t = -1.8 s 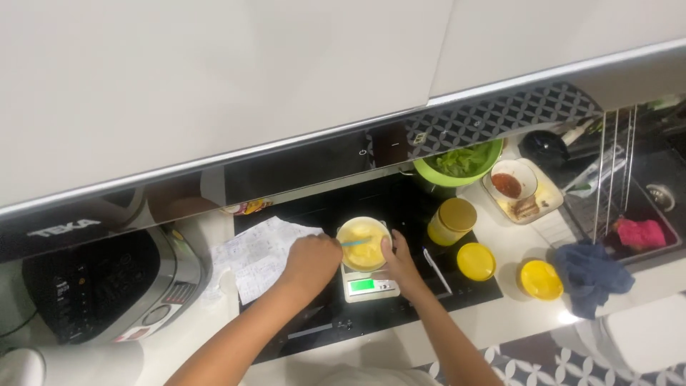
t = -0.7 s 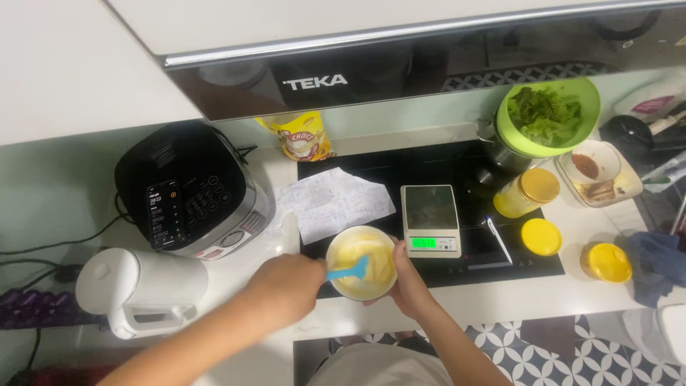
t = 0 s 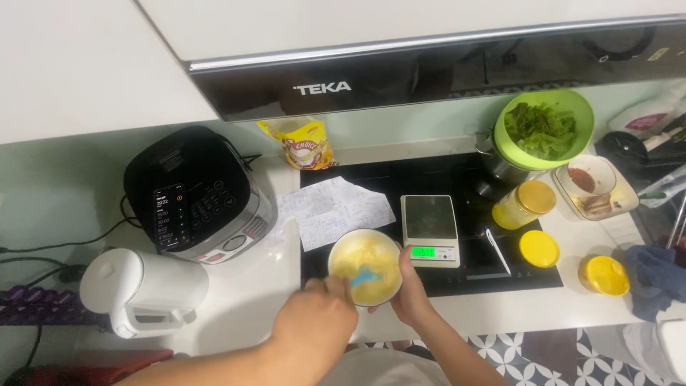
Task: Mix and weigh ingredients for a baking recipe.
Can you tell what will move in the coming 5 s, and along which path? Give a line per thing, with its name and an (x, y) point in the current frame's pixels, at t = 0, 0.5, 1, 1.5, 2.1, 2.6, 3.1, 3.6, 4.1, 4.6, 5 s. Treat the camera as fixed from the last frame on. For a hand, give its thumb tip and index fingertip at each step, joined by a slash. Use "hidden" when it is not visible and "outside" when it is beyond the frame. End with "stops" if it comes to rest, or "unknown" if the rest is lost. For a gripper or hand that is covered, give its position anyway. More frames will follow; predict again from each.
blue silicone spatula: (355, 281) (357, 289) (360, 295) (358, 300) (350, 278) (348, 277) (343, 283) (337, 290) (351, 290) (348, 279) (349, 276)
left hand: (328, 316)/(326, 304) (330, 320)/(327, 313) (331, 325)/(328, 316) (330, 326)/(329, 322) (334, 317)/(330, 310) (331, 312)/(330, 305) (349, 278)/(349, 275) (304, 304)/(309, 303) (322, 317)/(326, 291) (329, 314)/(330, 287) (330, 316)/(332, 294)

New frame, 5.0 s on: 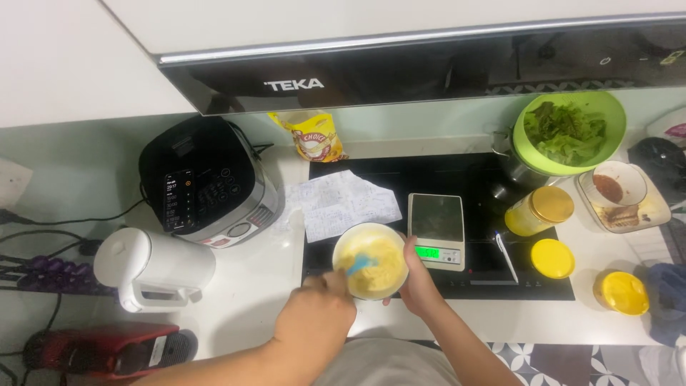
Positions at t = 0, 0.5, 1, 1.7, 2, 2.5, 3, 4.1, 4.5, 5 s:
white bowl of yellow batter: (371, 261) (374, 265) (373, 265) (374, 264) (375, 261) (378, 268) (374, 263) (382, 244) stops
blue silicone spatula: (352, 269) (355, 294) (363, 293) (364, 279) (354, 276) (381, 251) (336, 257) (328, 272) (319, 277) (332, 266)
left hand: (330, 306)/(333, 285) (333, 314)/(330, 303) (334, 314)/(329, 306) (340, 316)/(336, 309) (335, 307)/(330, 302) (341, 259)/(345, 248) (307, 284)/(309, 273) (308, 296)/(323, 264) (293, 303)/(308, 273) (308, 282)/(320, 271)
right hand: (413, 241)/(386, 234) (418, 240)/(382, 242) (417, 236)/(381, 239) (416, 237)/(384, 235) (419, 235)/(381, 246) (415, 238)/(379, 244) (417, 240)/(392, 232) (423, 217)/(398, 215) (419, 215)/(386, 226) (425, 215)/(391, 224)

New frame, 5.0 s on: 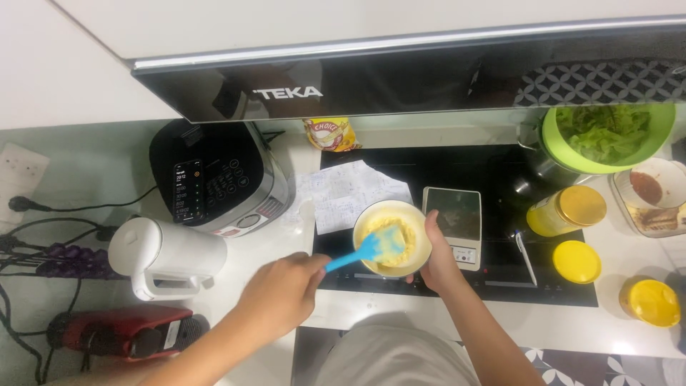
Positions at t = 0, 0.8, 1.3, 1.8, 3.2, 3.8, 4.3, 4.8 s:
white bowl of yellow batter: (392, 238) (383, 245) (382, 255) (381, 244) stops
blue silicone spatula: (337, 263) (336, 248) (366, 226) (351, 233) (362, 271) (364, 280) (364, 256) (360, 271)
left hand: (312, 278)/(324, 267) (312, 258)/(312, 264) (352, 232)/(347, 229) (326, 255)/(327, 254) (334, 285)/(331, 281) (339, 298)/(334, 287) (345, 296)/(339, 287) (342, 295)/(342, 271)
right hand: (437, 212)/(401, 220) (426, 213)/(394, 218) (426, 217)/(391, 218) (428, 218)/(393, 222) (426, 222)/(388, 233) stops

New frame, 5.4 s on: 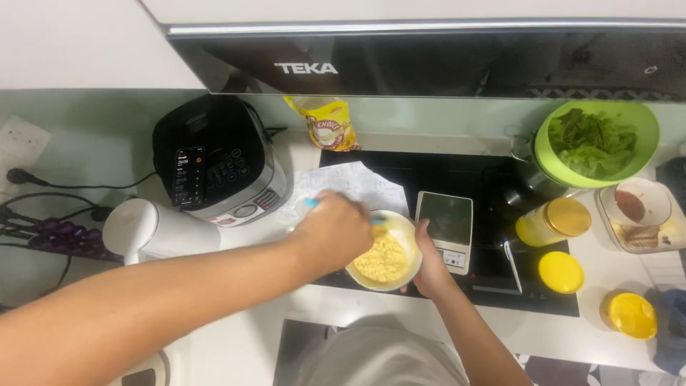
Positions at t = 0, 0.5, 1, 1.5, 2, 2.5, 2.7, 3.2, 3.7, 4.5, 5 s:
white bowl of yellow batter: (384, 251) (369, 254) (385, 243) (380, 233) (393, 241) (398, 239) (404, 238) (436, 234) (443, 242) (418, 227) (402, 238)
blue silicone spatula: (362, 216) (356, 243) (325, 231) (353, 236) (335, 225) (340, 238) (340, 235) (328, 248) (332, 251) (358, 241) (360, 243)
left hand: (348, 226)/(342, 229) (363, 248)/(359, 260) (300, 243)/(300, 245) (328, 253)/(331, 256) (315, 225)/(321, 224) (325, 239)/(328, 261) (328, 233)/(326, 259) (310, 245)/(307, 266) (311, 248)/(304, 260) (340, 245)/(336, 255) (333, 257)/(331, 255)
right hand: (430, 219)/(392, 222) (418, 228)/(382, 224) (438, 218)/(399, 214) (435, 208)/(390, 215) (443, 208)/(395, 233) (450, 202)/(400, 235) (456, 201)/(407, 232) (490, 195)/(445, 224) (486, 190)/(442, 215) (476, 187)/(428, 215) (452, 210)/(410, 219)

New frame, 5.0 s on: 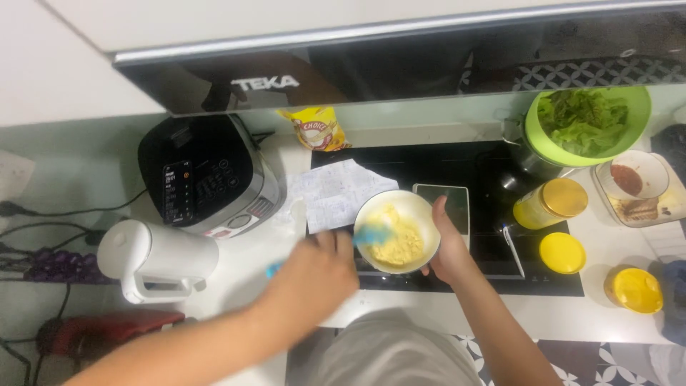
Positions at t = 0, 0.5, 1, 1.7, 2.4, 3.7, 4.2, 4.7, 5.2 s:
white bowl of yellow batter: (398, 231) (405, 230) (398, 225) (394, 226) (391, 230) (400, 238) (411, 235) (430, 214) (417, 215)
blue silicone spatula: (354, 240) (361, 217) (350, 210) (350, 212) (347, 214) (358, 221) (371, 222) (405, 192) (399, 190)
left hand: (328, 257)/(326, 255) (339, 229)/(359, 204) (348, 266)/(354, 232) (352, 291)/(377, 266) (354, 299)/(373, 256) (371, 270)/(396, 227) (391, 268)/(403, 235) (409, 273)/(422, 232) (648, 327)/(663, 292)
right hand: (445, 199)/(405, 211) (458, 200)/(416, 210) (452, 208)/(414, 202) (443, 218)/(421, 199) (442, 217)/(409, 210) (452, 226)/(419, 220) (460, 223)/(432, 218) (464, 219)/(447, 224) (497, 225)/(492, 219)

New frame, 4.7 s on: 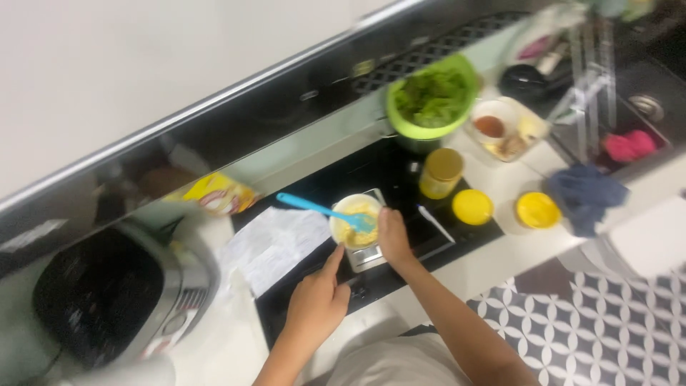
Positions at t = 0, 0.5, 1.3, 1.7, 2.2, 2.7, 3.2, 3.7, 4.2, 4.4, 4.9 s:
white bowl of yellow batter: (357, 220) (349, 225) (371, 221) (367, 238) (353, 271) (356, 277) (355, 274) (354, 289) (351, 276) (351, 269) (349, 269)
blue silicone spatula: (327, 211) (322, 211) (342, 209) (330, 241) (308, 274) (322, 295) (331, 296) (326, 280) (314, 308) (307, 289) (320, 294)
left hand: (344, 291)/(343, 247) (558, 233)/(556, 198) (503, 233)/(495, 231) (305, 249)/(309, 244) (278, 303)/(284, 271) (292, 324)/(308, 287) (303, 326)/(304, 299) (284, 296)/(284, 289) (300, 322)/(307, 335) (276, 328)/(283, 297) (305, 329)/(304, 297)
right hand: (385, 211)/(377, 221) (419, 202)/(414, 198) (410, 207)/(406, 207) (392, 217)/(379, 226) (388, 238)/(358, 246) (390, 244)/(357, 251) (387, 243)/(357, 249) (373, 250)/(345, 262) (378, 237)/(346, 255) (380, 240)/(352, 245) (378, 241)/(348, 247)

